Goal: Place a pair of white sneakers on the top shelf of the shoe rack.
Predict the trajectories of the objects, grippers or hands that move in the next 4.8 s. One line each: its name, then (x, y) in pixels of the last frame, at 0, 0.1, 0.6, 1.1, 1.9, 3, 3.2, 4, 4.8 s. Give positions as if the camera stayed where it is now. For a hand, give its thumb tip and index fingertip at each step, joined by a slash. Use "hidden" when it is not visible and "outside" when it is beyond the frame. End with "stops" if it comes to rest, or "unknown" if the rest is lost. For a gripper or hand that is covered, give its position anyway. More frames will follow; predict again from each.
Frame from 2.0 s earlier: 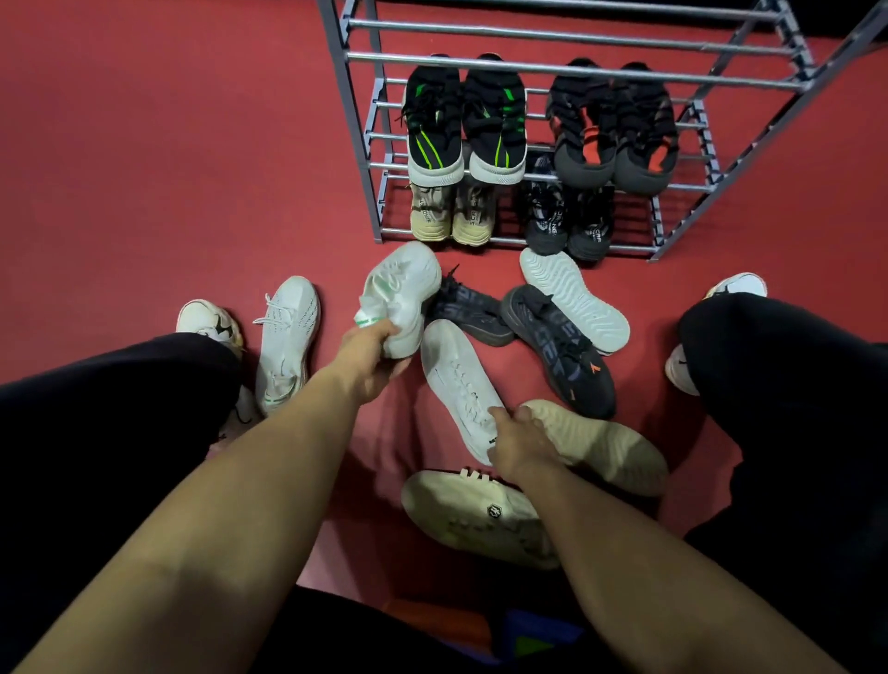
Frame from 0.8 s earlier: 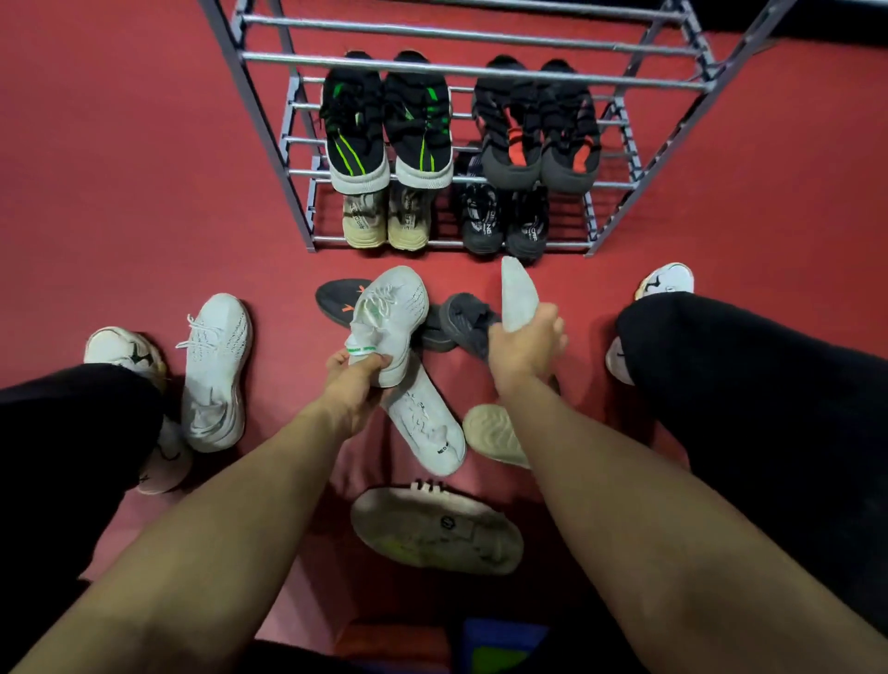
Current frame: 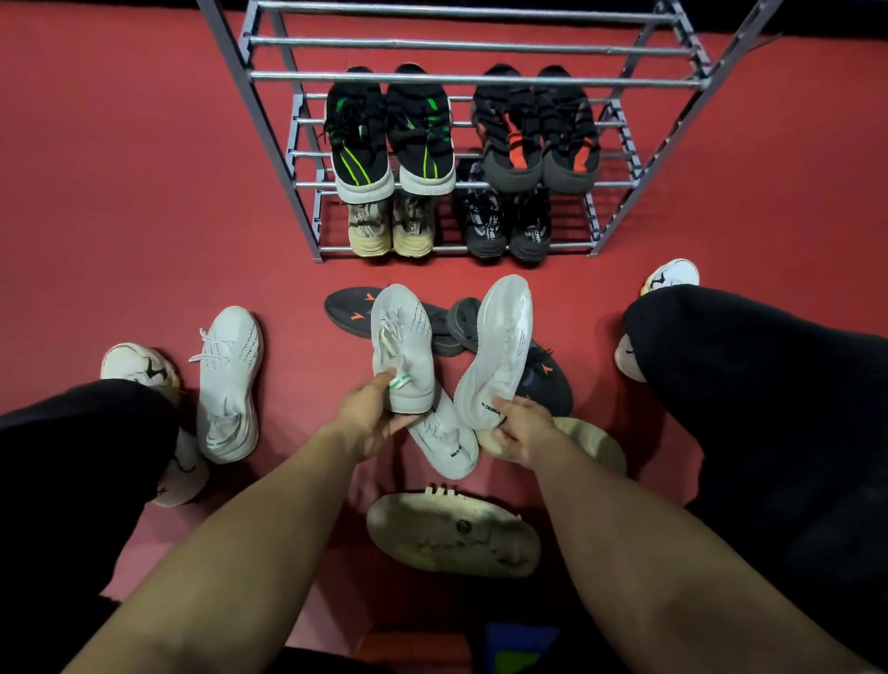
white sneaker with green trim: (402, 346) (399, 348) (392, 343) (407, 326) (386, 346) (502, 63) (469, 9) (413, 20) (411, 18)
white sneaker with green trim: (229, 382) (229, 382) (229, 382) (229, 382) (260, 368) (336, 75) (336, 19) stops
white sneaker with black lettering: (444, 432) (444, 432) (444, 432) (444, 432) (444, 432) (444, 432) (444, 432) (444, 432) (428, 408)
left hand: (398, 371)/(402, 382) (392, 376)/(404, 387) (384, 366)/(395, 374) (332, 358)/(346, 367) (260, 371)/(244, 378) (295, 98)/(295, 64) (283, 12)/outside outside (418, 412)/(410, 412)
right hand: (489, 401)/(492, 400) (484, 397)/(493, 396) (488, 394)/(497, 399) (406, 373)/(413, 353) (403, 377)/(408, 352) (530, 100)/(522, 83) (483, 36)/(475, 33) (446, 26)/(462, 35) (507, 397)/(524, 402)

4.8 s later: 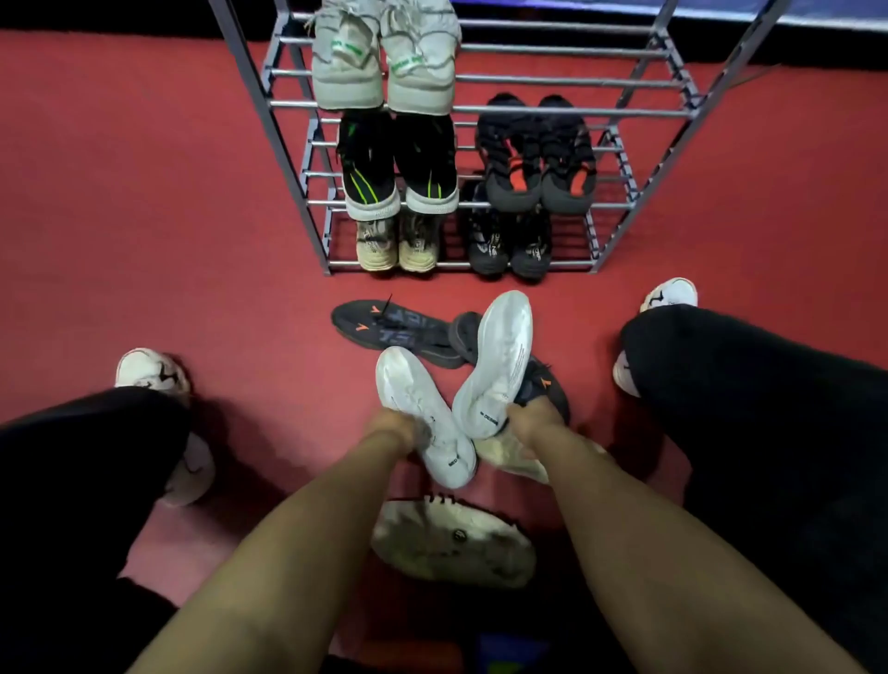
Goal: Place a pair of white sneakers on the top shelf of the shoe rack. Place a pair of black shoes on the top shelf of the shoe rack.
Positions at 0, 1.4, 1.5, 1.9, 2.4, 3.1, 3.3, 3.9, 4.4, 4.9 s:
white sneaker with black lettering: (426, 416) (393, 295) (428, 257) (585, 81) (552, 18) (537, 78) stops
white sneaker with black lettering: (495, 364) (526, 251) (566, 211) (676, 86) (626, 41) (607, 77) stops
black shoe with orange marks: (533, 381) (533, 381) (533, 381) (533, 381) (533, 381) (533, 381) (533, 381) (493, 347) (496, 345) (427, 333)
left hand: (417, 421)/(410, 421) (378, 309)/(365, 312) (405, 277)/(388, 275) (530, 118)/(529, 126) (520, 47)/(512, 59) (516, 120)/(524, 107) (483, 216)/(487, 207) (437, 370)/(437, 373) (427, 322)/(427, 319) (366, 324)/(366, 357)
right hand: (505, 408)/(522, 414) (544, 282)/(539, 281) (592, 241)/(590, 245) (720, 91)/(722, 90) (659, 50)/(651, 44) (596, 148)/(597, 134) (529, 275)/(536, 266) (498, 377)/(517, 365) (513, 362)/(511, 347) (460, 350)/(440, 348)

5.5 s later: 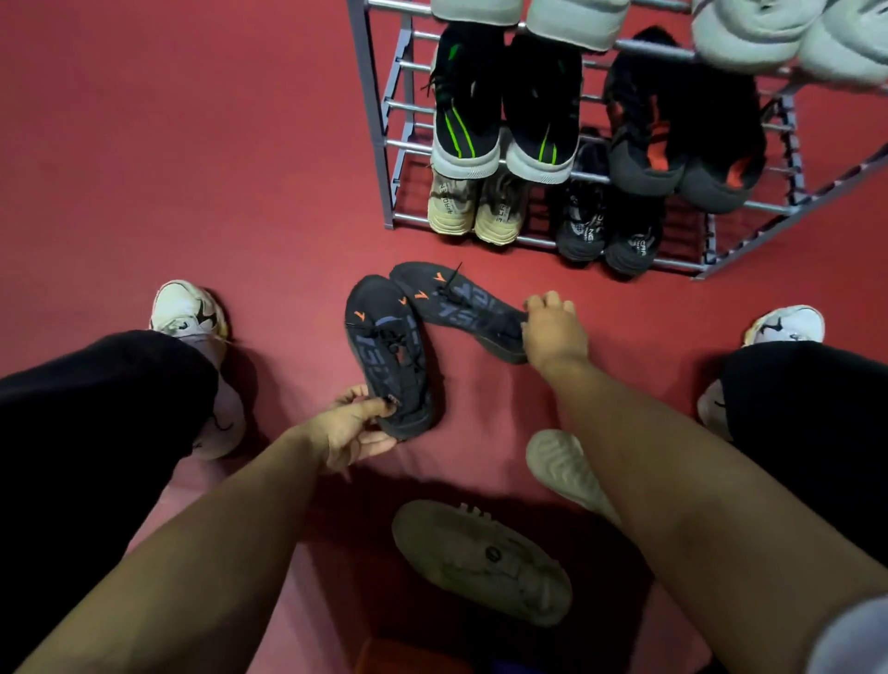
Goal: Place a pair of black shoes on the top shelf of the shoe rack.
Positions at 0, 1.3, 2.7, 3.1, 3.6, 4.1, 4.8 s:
black shoe with orange marks: (462, 306) (467, 350) stops
cream sneaker with lime accents: (570, 472) (570, 472) (599, 411) (587, 418) (614, 364) (825, 262) outside
cream sneaker with lime accents: (481, 561) (481, 561) (563, 433) (555, 408) (582, 361) outside hidden
left hand: (393, 414)/(382, 399) (405, 406)/(390, 389) (575, 413)/(585, 404) (546, 458)/(533, 454) (559, 365)/(550, 371) (703, 307)/(717, 333) outside
right hand: (533, 319)/(531, 307) (503, 423)/(511, 399) (595, 485)/(660, 468) (614, 458)/(608, 468) (643, 413)/(626, 399) outside/(887, 370) outside

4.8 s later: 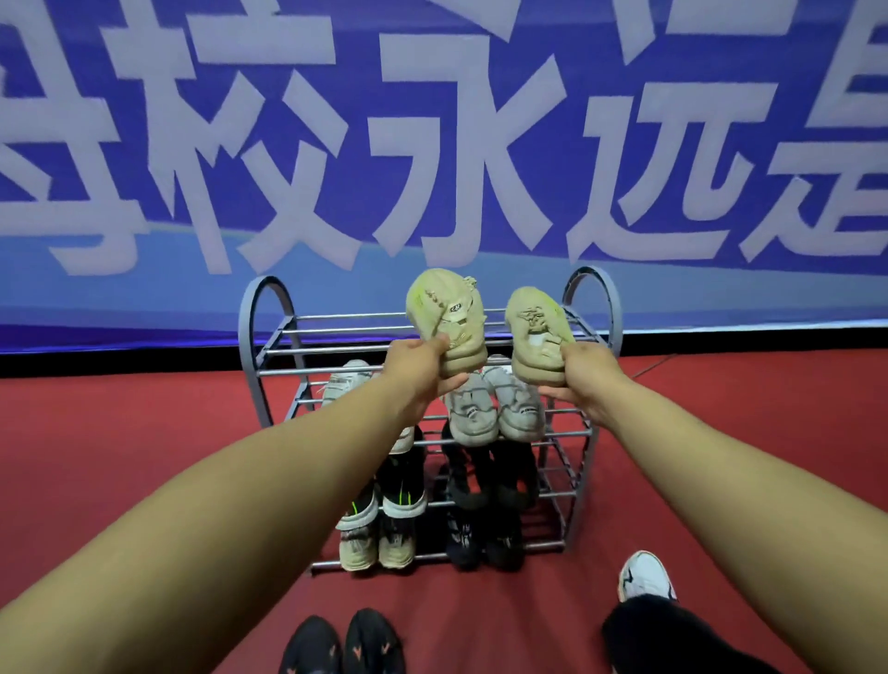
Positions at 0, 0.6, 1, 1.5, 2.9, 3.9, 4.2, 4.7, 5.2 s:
black shoe with orange marks: (375, 646) (375, 646) (375, 646) (375, 646) outside (396, 494) (403, 367) (398, 316) (389, 335)
black shoe with orange marks: (312, 649) (312, 649) (312, 649) (312, 649) outside (298, 497) (313, 359) (327, 327) (329, 335)
cream sneaker with lime accents: (538, 333) (525, 328) (523, 327) (520, 327) hidden (521, 326) stops
cream sneaker with lime accents: (447, 318) (471, 321) (470, 325) (472, 326) hidden (471, 324) stops
left hand: (449, 337)/(453, 346) (459, 331)/(465, 345) (464, 330)/(466, 343) (467, 328)/(445, 338) outside (263, 569)/(263, 566) (264, 389)/(260, 395) (303, 344)/(310, 345) (306, 345)/(312, 356)
right hand: (564, 350)/(548, 349) (560, 339)/(547, 347) (555, 342)/(543, 342) (549, 327)/(556, 332) outside (409, 554)/(399, 561) (403, 407)/(400, 401) (397, 328)/(395, 331) (394, 348)/(389, 350)

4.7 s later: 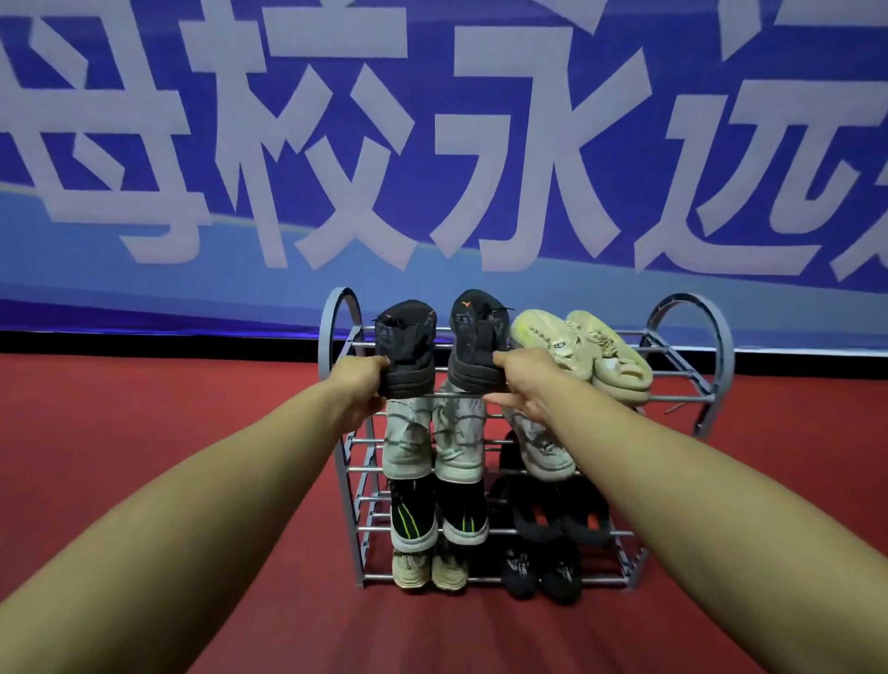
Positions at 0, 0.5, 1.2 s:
black shoe with orange marks: (479, 339) (462, 353) (459, 352)
right hand: (485, 357)/(481, 358) (475, 375)/(467, 374) (475, 367)/(468, 374)

